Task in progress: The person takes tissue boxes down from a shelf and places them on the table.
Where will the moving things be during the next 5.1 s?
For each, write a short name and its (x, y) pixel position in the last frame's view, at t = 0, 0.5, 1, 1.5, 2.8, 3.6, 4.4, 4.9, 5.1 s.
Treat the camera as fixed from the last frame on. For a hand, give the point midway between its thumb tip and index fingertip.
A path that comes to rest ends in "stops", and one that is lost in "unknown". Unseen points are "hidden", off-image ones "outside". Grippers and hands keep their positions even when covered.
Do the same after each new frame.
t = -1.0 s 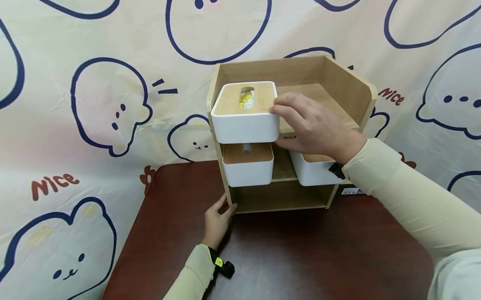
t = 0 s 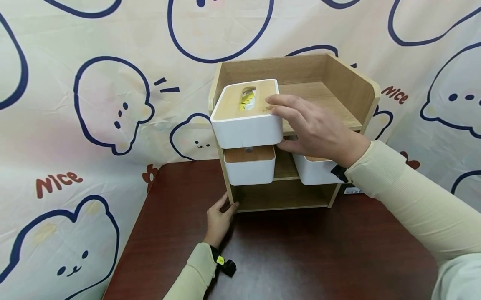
white tissue box with wooden lid and yellow tissue pack: (247, 112) (248, 113) (247, 114) (247, 114) (257, 113) (271, 107) (292, 100) (302, 97) (307, 94)

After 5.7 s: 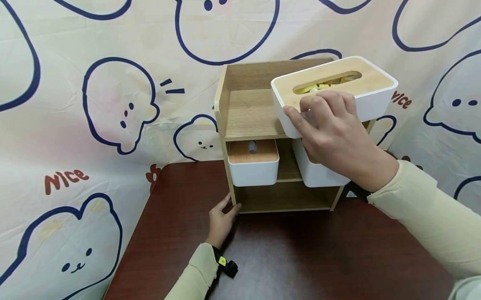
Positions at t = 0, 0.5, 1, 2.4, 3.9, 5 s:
white tissue box with wooden lid and yellow tissue pack: (332, 94) (341, 97) (360, 91) (427, 95) (463, 106) (459, 124)
right hand: (289, 117) (293, 118) (305, 109) (383, 118) (422, 126) (437, 143)

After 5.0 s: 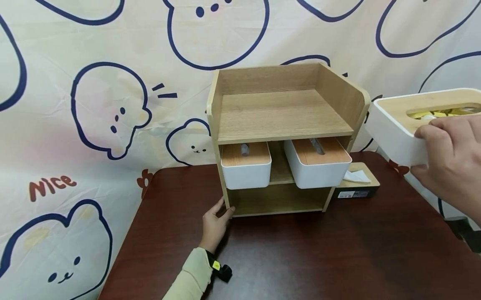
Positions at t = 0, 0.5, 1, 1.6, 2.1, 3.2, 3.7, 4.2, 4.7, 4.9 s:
white tissue box with wooden lid and yellow tissue pack: (437, 124) (440, 127) (437, 134) (431, 145) (427, 151) (422, 164) (417, 169) (418, 172) (415, 177) (413, 180)
right hand: (419, 143) (421, 146) (416, 146) (411, 157) (407, 163) (406, 179) (399, 187) (398, 189) (395, 195) (394, 197)

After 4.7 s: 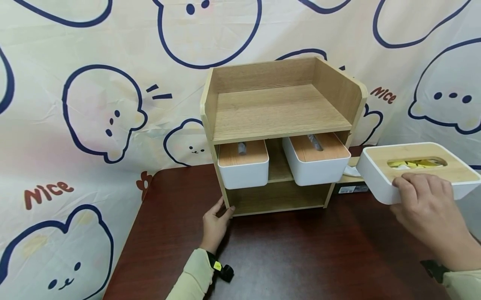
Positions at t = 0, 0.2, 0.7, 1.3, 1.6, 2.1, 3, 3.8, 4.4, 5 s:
white tissue box with wooden lid and yellow tissue pack: (416, 171) (414, 174) (414, 179) (411, 186) (411, 188) (408, 191) (404, 199) (398, 207) (394, 212) (390, 214)
right hand: (396, 190) (394, 192) (394, 196) (390, 204) (391, 206) (388, 208) (383, 217) (379, 221) (377, 226) (373, 227)

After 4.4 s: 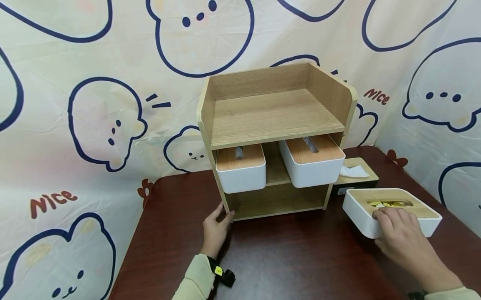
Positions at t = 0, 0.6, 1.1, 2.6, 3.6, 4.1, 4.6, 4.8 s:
white tissue box with wooden lid and yellow tissue pack: (390, 211) (387, 212) (385, 213) (382, 218) (381, 220) stops
right hand: (375, 225) (371, 226) (371, 226) (366, 233) (362, 232) (362, 235) (360, 239) (358, 243)

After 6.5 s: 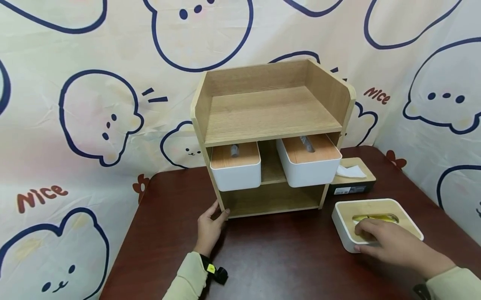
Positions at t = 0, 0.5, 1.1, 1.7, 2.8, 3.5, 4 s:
right hand: (350, 242) (352, 241) (352, 220) (339, 162) (324, 168) stops

